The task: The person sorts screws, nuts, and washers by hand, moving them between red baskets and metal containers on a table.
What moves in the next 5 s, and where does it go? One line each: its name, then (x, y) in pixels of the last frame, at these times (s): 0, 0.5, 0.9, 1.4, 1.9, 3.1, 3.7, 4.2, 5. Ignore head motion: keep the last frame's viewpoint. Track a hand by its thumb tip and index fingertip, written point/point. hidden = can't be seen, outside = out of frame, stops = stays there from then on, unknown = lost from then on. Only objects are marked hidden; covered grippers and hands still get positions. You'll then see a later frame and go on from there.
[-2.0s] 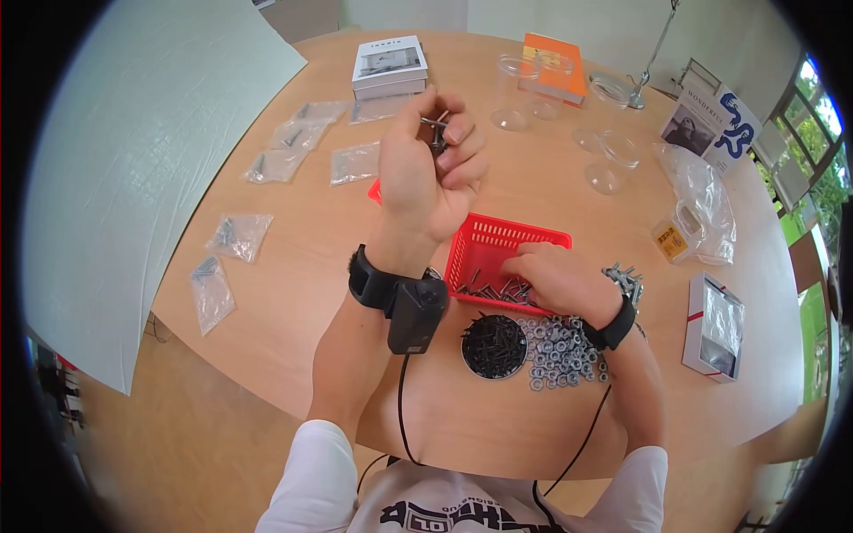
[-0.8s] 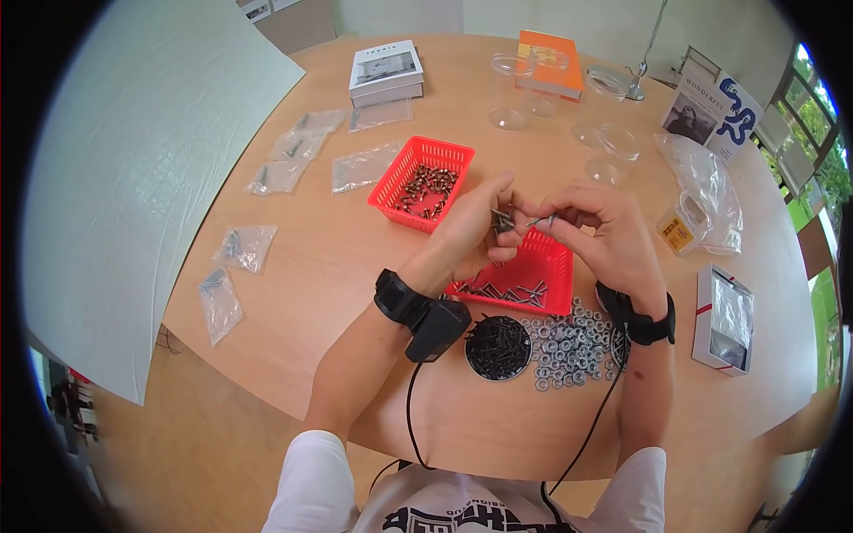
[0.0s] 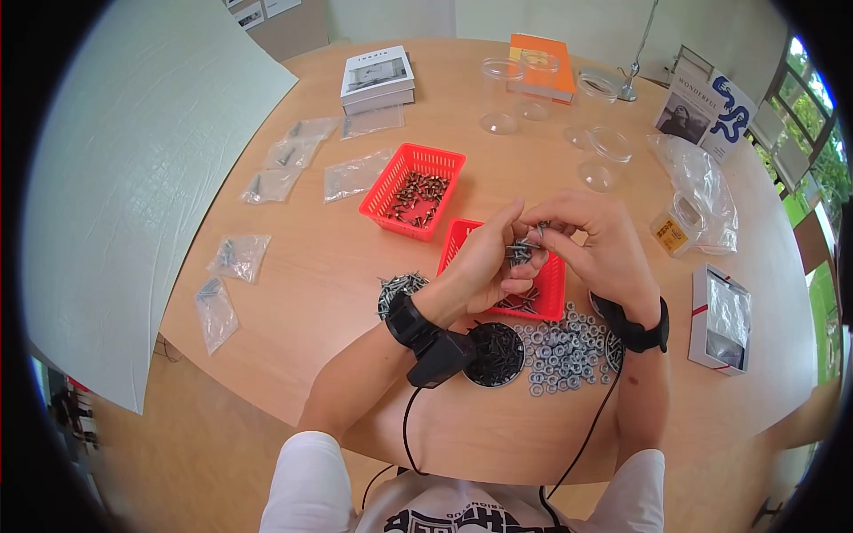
right hand: (545, 234)/(528, 223) (543, 230)/(530, 218) (545, 234)/(531, 224) (538, 243)/(528, 231) (539, 255)/(523, 236) (543, 245)/(529, 231) (527, 240)/(530, 231) (543, 252)/(534, 240) (552, 234)/(547, 223)

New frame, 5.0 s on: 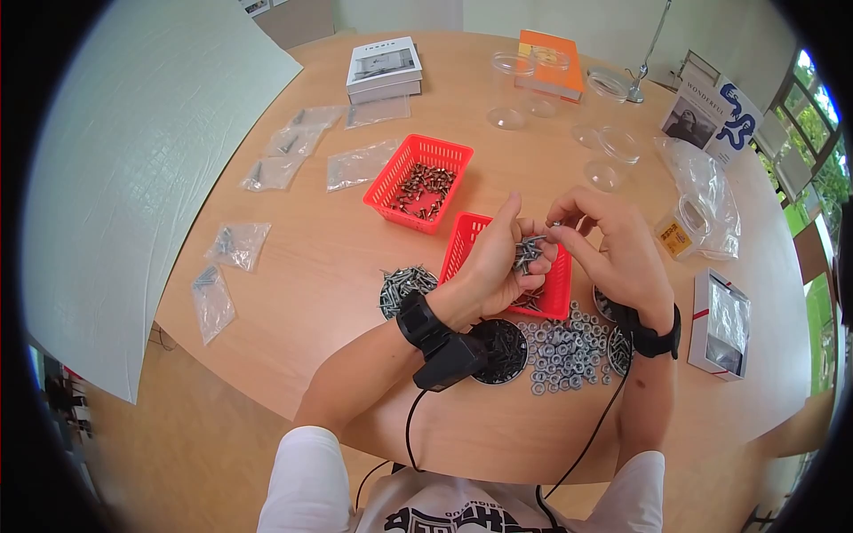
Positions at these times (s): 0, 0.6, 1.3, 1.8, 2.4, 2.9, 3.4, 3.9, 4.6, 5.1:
handful of silver screws: (528, 253) (520, 239) (514, 239) (422, 136) (505, 169) (518, 194) (373, 207) (339, 241) stops
left hand: (509, 190)/(552, 234) (490, 183)/(548, 211) (495, 184)/(529, 219) (382, 91)/(422, 103) (466, 98)/(541, 140) (492, 118)/(563, 153) (360, 176)/(381, 184) (327, 212)/(346, 225) stops
right hand: (563, 232)/(559, 220) (553, 247)/(549, 230) (560, 208)/(561, 193) (506, 256)/(505, 247) (533, 174)/(527, 147) (536, 200)/(522, 176) (486, 240)/(486, 227) (415, 290)/(411, 287) (409, 298)/(399, 290) (509, 261)/(508, 251)

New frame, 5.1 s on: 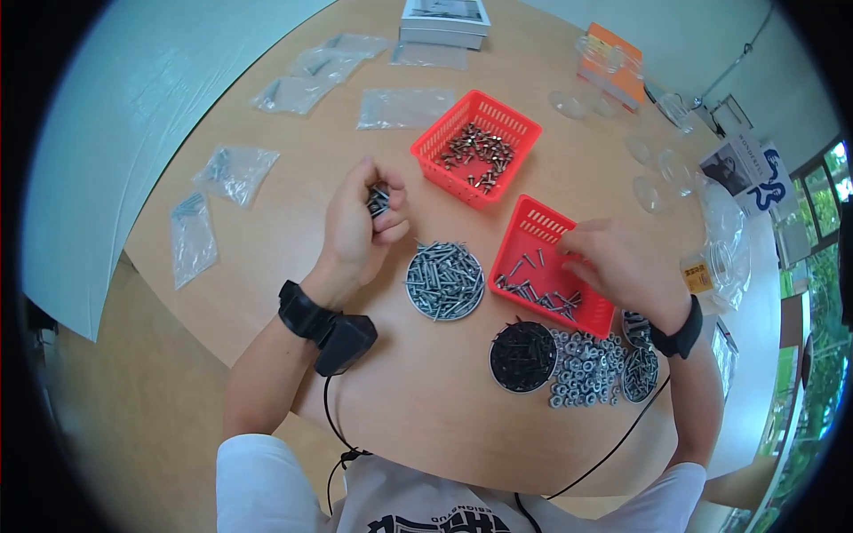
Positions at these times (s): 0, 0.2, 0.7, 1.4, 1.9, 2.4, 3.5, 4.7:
handful of silver screws: (377, 200) (378, 202) (379, 200) (378, 196) (379, 194) (380, 195) (381, 205) (513, 324)
left hand: (366, 156)/(393, 181) (365, 158)/(392, 182) (365, 157)/(392, 182) (366, 156)/(394, 181) (365, 154)/(394, 179) (366, 152)/(396, 180) (368, 157)/(397, 185) (538, 290)/(550, 312)
right hand: (572, 266)/(573, 256) (552, 265)/(556, 261) (529, 267)/(529, 255) (536, 264)/(549, 252) (466, 299)/(468, 289) (453, 277)/(451, 271) (579, 297)/(576, 291) (603, 329)/(612, 314)

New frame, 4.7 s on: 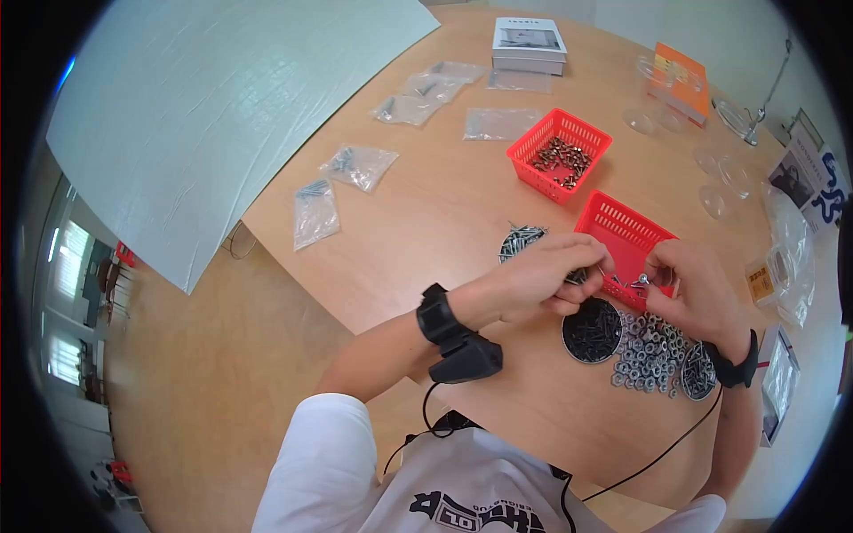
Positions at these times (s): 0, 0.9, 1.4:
left hand: (597, 248)/(607, 268) (673, 342)/(683, 342) (656, 340)/(651, 357)
right hand: (653, 290)/(660, 277) (724, 381)/(732, 373) (670, 402)/(680, 394)

